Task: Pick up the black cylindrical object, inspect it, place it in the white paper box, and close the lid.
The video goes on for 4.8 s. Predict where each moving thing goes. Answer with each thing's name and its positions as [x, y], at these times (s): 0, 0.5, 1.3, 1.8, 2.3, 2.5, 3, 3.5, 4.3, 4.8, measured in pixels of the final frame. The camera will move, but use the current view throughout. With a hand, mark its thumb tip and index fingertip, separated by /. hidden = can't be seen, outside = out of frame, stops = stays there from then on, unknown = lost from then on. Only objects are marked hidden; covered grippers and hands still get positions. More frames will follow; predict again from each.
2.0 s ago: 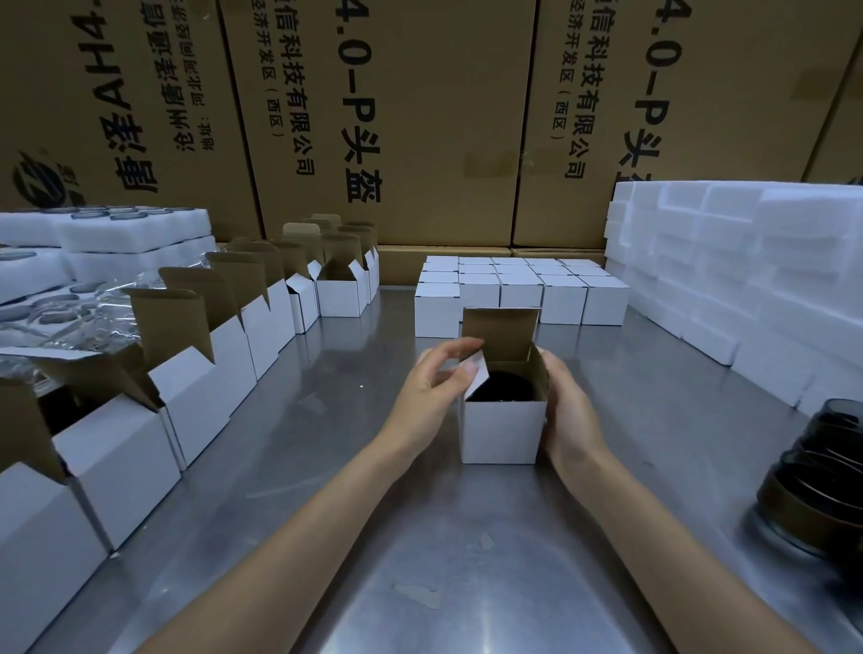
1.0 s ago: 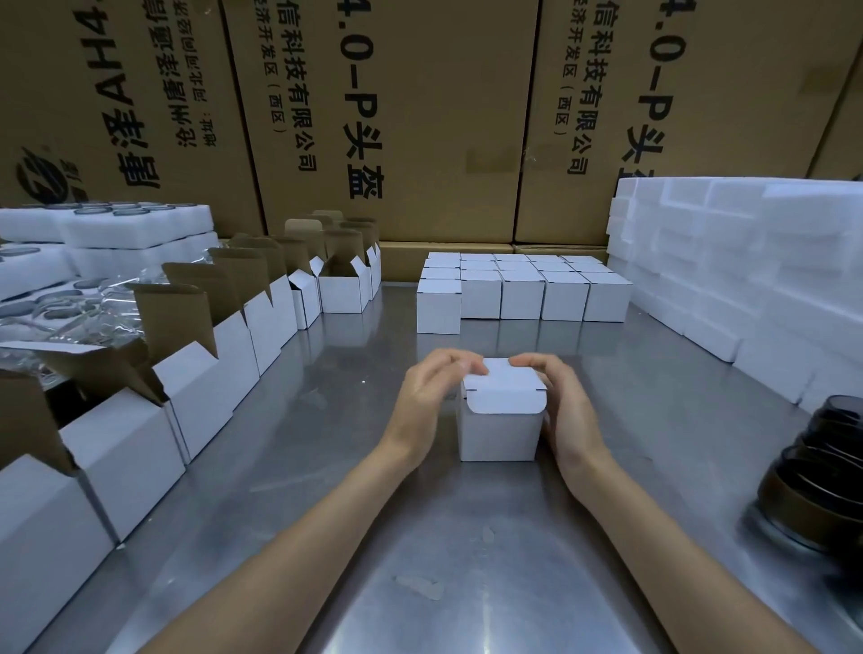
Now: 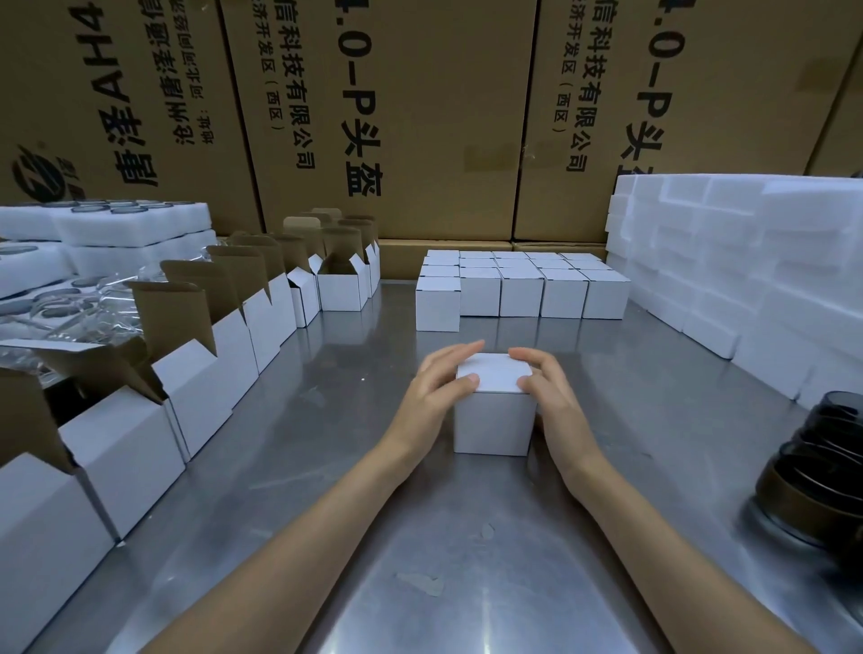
white paper box: [492, 407] [489, 389] [485, 309] stops
left hand: [474, 376]/[488, 342] [490, 379]/[464, 343] [465, 319]/[461, 318] [463, 313]/[461, 318] [467, 324]/[465, 328] [485, 352]/[481, 355] [488, 409]/[485, 413] [488, 407]/[486, 415] [485, 402]/[483, 410] [485, 399]/[482, 410]
right hand: [513, 377]/[502, 354] [492, 374]/[520, 351] [504, 319]/[507, 313] [510, 312]/[505, 323] [515, 318]/[512, 314] [507, 349]/[505, 348] [583, 421]/[605, 399] [764, 422]/[828, 417] [704, 334]/[709, 339] [677, 358]/[708, 358]

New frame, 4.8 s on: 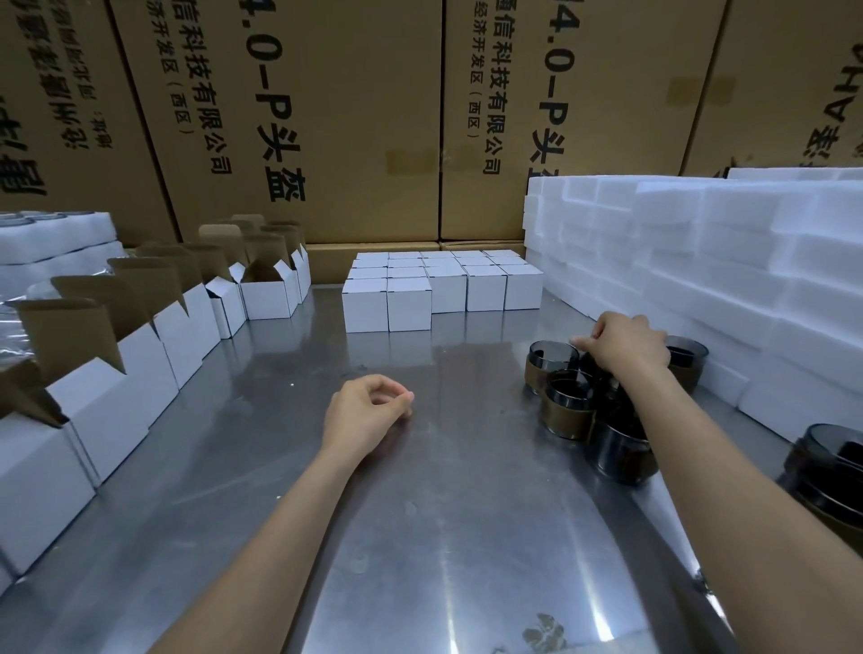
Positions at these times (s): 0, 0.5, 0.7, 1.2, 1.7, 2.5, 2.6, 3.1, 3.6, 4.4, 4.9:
dark glass cup with brown band: [549, 367] [549, 367] [524, 373] [406, 379] [416, 361] [417, 371] [416, 373] [415, 365] [416, 370] [438, 358] [424, 347]
left hand: [410, 391]/[407, 401] [410, 390]/[405, 401] [411, 390]/[406, 400] [420, 405]/[399, 367] [413, 395]/[402, 340] [411, 344]/[413, 379] [395, 341]/[412, 391] [421, 364]/[417, 349] [435, 400]/[407, 337] [441, 391]/[416, 327] [422, 382]/[397, 325]
right hand: [575, 338]/[601, 336] [526, 340]/[552, 347] [517, 358]/[521, 359] [404, 394]/[412, 354] [399, 392]/[427, 340] [428, 344]/[415, 341] [425, 352]/[414, 354] [424, 369]/[424, 341] [432, 387]/[428, 340] [410, 374]/[453, 340] [440, 340]/[408, 358]

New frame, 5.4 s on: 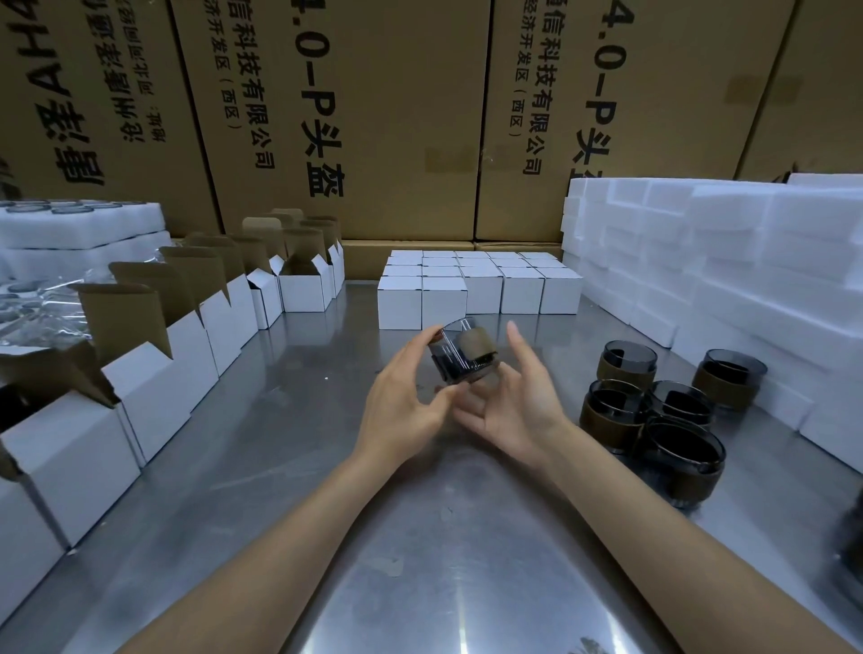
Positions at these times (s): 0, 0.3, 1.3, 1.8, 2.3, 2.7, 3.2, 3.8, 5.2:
dark glass cup with brown band: [462, 351] [463, 349] [466, 355] [443, 378] [442, 393] [449, 406] stops
white paper box: [306, 283] [306, 283] [306, 283] [306, 283] [306, 283] [306, 283] [306, 283] [319, 281] [418, 356]
left hand: [457, 385]/[439, 327] [470, 390]/[435, 315] [463, 392]/[437, 335] [459, 414]/[438, 349] [435, 401]/[417, 353] [339, 338]/[343, 325] [340, 295]/[328, 277] [350, 299]/[341, 281] [412, 341]/[390, 326]
right hand: [497, 325]/[449, 349] [476, 342]/[455, 349] [466, 365]/[470, 337] [455, 408]/[450, 353] [463, 370]/[457, 351] [465, 327]/[441, 353] [463, 324]/[435, 360] [458, 326]/[435, 362] [450, 341]/[446, 341]

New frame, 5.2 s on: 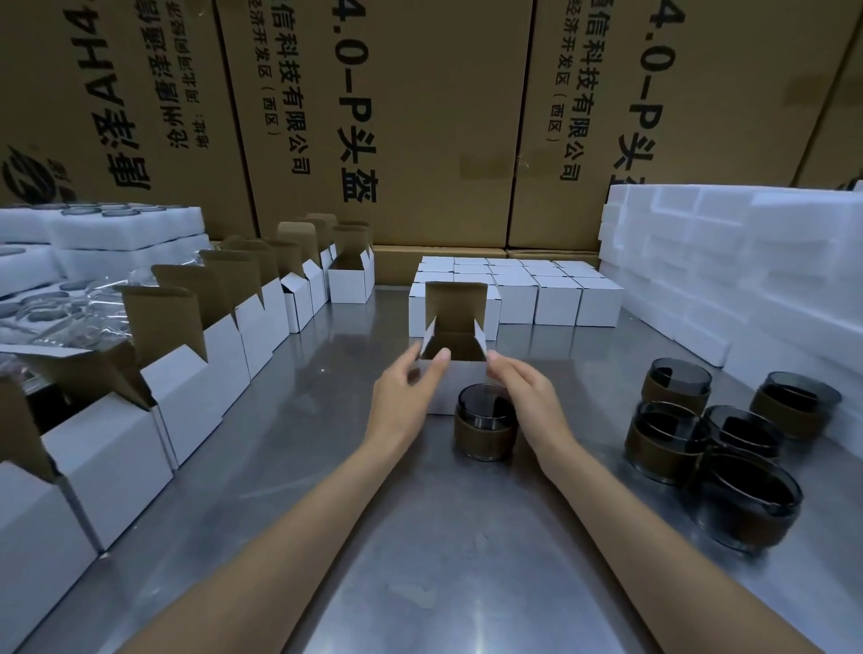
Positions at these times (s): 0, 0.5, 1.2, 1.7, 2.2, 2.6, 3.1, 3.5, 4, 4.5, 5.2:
dark glass cup with brown band: [484, 422] [484, 422] [478, 426] [478, 406] [499, 346] [480, 369] [498, 369] [490, 368] hidden hidden hidden
white paper box: [454, 369] [466, 378] [463, 375] [460, 372] [488, 395] [490, 396] [492, 394] [490, 394] stops
left hand: [446, 353]/[422, 336] [411, 349]/[419, 347] [442, 354]/[415, 313] [466, 386]/[414, 328] [485, 406]/[447, 330] [486, 402]/[451, 329] [487, 398]/[478, 347] [465, 366]/[481, 358] [463, 363]/[472, 344] [468, 364]/[474, 355] [466, 359]/[471, 360]
right hand: [486, 354]/[481, 354] [518, 345]/[495, 363] [487, 375]/[501, 403] [479, 369]/[486, 394] [503, 351]/[501, 367] [493, 356]/[484, 369] [522, 351]/[510, 342] [522, 363]/[504, 361] [536, 351]/[510, 362] [491, 369]/[492, 353] [514, 349]/[494, 354]

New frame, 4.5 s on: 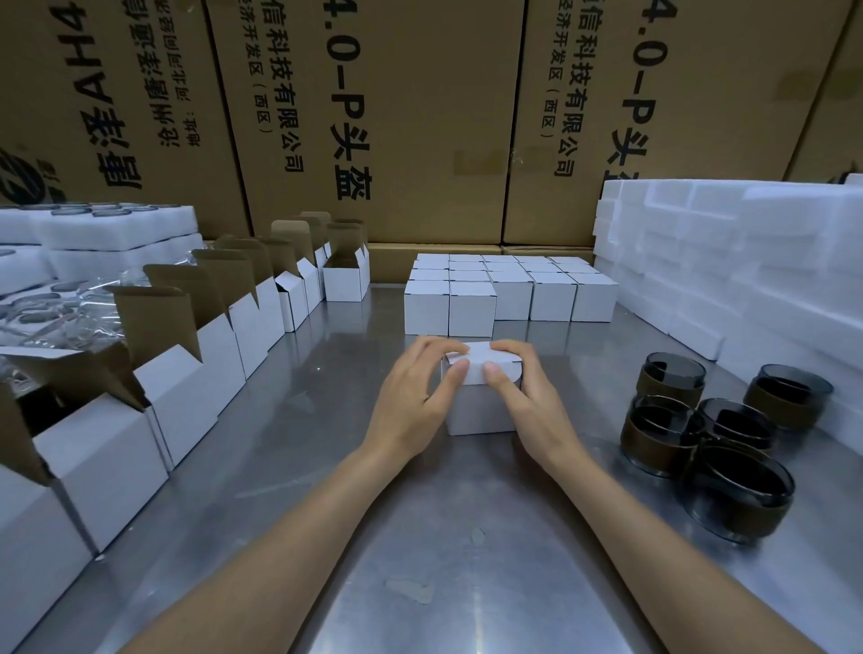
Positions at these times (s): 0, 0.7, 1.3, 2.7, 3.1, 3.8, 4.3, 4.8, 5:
white paper box: [481, 392] [480, 393] [481, 393] [523, 315] stops
dark glass cup with brown band: [670, 379] [670, 379] [670, 379] [670, 379] [670, 379] [670, 379] [678, 382] [513, 386] [444, 388]
left hand: [464, 360]/[469, 352] [462, 355]/[467, 356] [461, 355]/[478, 354] [415, 335]/[384, 307] [421, 330]/[398, 304] [411, 351]/[397, 318] [420, 380]/[426, 359] [446, 394]/[446, 365] [462, 413]/[459, 368]
right hand: [487, 365]/[487, 349] [509, 345]/[489, 350] [505, 355]/[490, 354] [521, 330]/[537, 296] [516, 325]/[534, 290] [541, 358]/[547, 340] [595, 357]/[621, 347] [495, 356]/[506, 340] [443, 362]/[439, 343]

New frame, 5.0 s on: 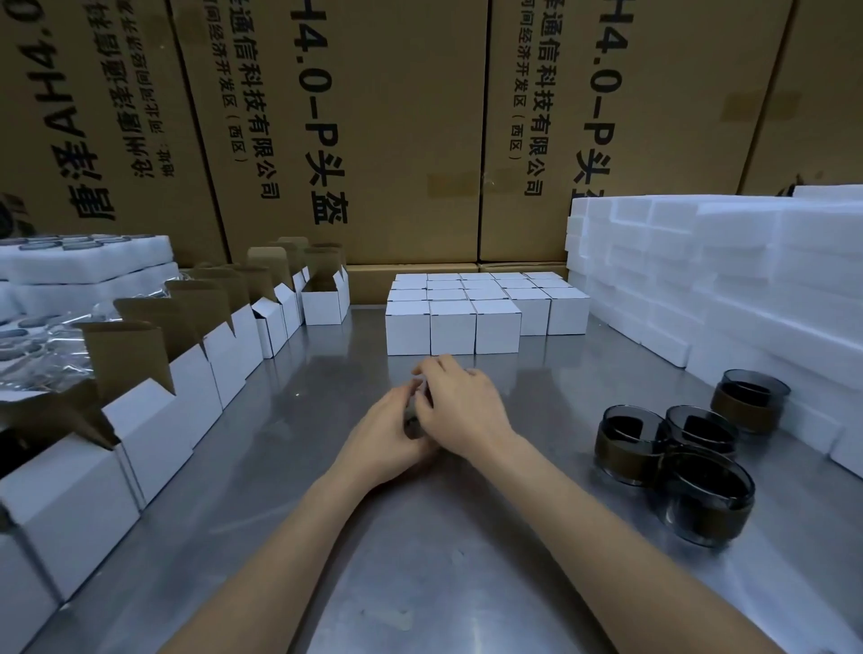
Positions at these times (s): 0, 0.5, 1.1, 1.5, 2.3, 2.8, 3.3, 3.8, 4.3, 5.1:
dark glass cup with brown band: [421, 409] [433, 403] [424, 393] [424, 392] [439, 384] [436, 390] [447, 387] [438, 378] stops
left hand: [440, 432]/[436, 387] [440, 432]/[435, 396] [426, 426]/[422, 370] [434, 422]/[423, 368] [447, 415]/[426, 359] [454, 416]/[428, 352] [454, 413]/[421, 347] [434, 405]/[417, 354] [448, 406]/[430, 348] [441, 401]/[426, 350]
right hand: [419, 383]/[416, 363] [417, 414]/[444, 372] [421, 429]/[427, 368] [421, 427]/[427, 370] [455, 358]/[433, 379] [435, 368]/[438, 389] [432, 384]/[425, 383] [459, 374]/[433, 381] [423, 384]/[451, 373] [435, 380]/[458, 366]

